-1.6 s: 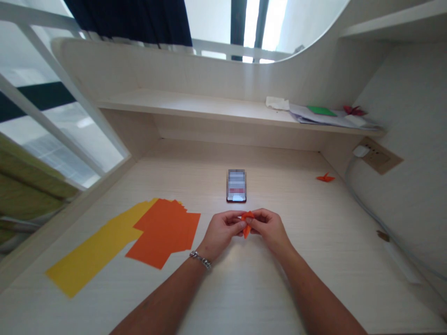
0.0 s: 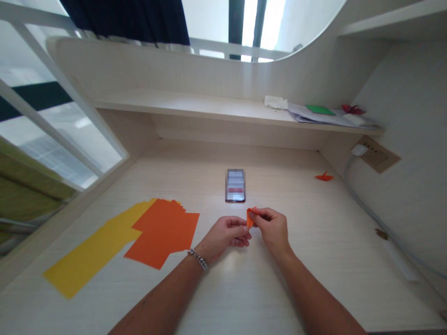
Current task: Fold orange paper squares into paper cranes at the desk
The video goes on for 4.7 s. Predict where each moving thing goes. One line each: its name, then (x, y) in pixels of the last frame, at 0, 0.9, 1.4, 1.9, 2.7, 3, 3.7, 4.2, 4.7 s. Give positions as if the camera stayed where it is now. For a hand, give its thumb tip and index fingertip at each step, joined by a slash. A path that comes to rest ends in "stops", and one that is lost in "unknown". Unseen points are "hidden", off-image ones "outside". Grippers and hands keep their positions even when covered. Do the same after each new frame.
partly folded orange paper crane: (251, 218) (249, 219) (248, 220) (244, 224) (246, 224) (245, 227) (251, 220) (246, 226) (247, 224)
left hand: (251, 232)/(251, 229) (251, 231)/(251, 238) (244, 219)/(245, 218) (241, 220)/(240, 219) (241, 224)/(242, 220) (242, 221)/(243, 216) (249, 229)/(247, 235) (245, 223)/(246, 228) (242, 220)/(243, 229)
right hand: (251, 213)/(251, 212) (250, 214)/(250, 213) (248, 216)/(247, 216) (245, 221)/(243, 217) (250, 219)/(245, 218) (246, 223)/(247, 219) (246, 223)/(248, 213) (246, 220)/(246, 222) (247, 218)/(247, 222)

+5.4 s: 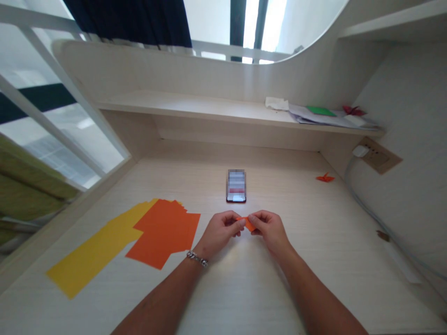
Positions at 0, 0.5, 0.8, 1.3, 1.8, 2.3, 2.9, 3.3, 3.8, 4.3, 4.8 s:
partly folded orange paper crane: (248, 223) (247, 224) (245, 220) (244, 223) (243, 216) (243, 213) (245, 219) (244, 221) (241, 215) (245, 216) (245, 217)
left hand: (245, 222)/(244, 229) (243, 218)/(244, 221) (240, 215)/(240, 217) (241, 217)/(241, 213) (244, 221)/(236, 207) (245, 221)/(240, 213) (242, 222)/(245, 220) (245, 222)/(238, 216) stops
right hand: (249, 217)/(248, 221) (249, 216)/(247, 219) (249, 219)/(248, 216) (248, 220)/(246, 219) (248, 218)/(246, 212) (247, 218)/(248, 211) (249, 218)/(250, 217) (246, 221)/(252, 220) (246, 219)/(243, 213) (247, 216)/(242, 214) (247, 219)/(252, 216)

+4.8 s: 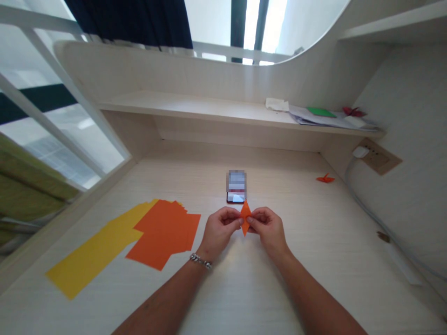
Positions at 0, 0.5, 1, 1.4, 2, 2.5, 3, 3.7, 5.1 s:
partly folded orange paper crane: (245, 218) (245, 220) (246, 223) (244, 224) (243, 218) (244, 221) (244, 219) (245, 230) (245, 229)
left hand: (243, 221)/(241, 217) (242, 222)/(242, 218) (246, 223)/(241, 215) (247, 223)/(245, 220) (245, 221)/(244, 216) (245, 223)/(243, 215) (244, 221)/(245, 215) (243, 228)/(246, 225) (246, 224)/(247, 222)
right hand: (248, 219)/(252, 216) (247, 222)/(253, 219) (248, 219)/(253, 213) (245, 223)/(250, 210) (249, 222)/(252, 214) (249, 221)/(248, 215) (249, 221)/(246, 215) (247, 228)/(246, 224) (247, 224)/(246, 221)

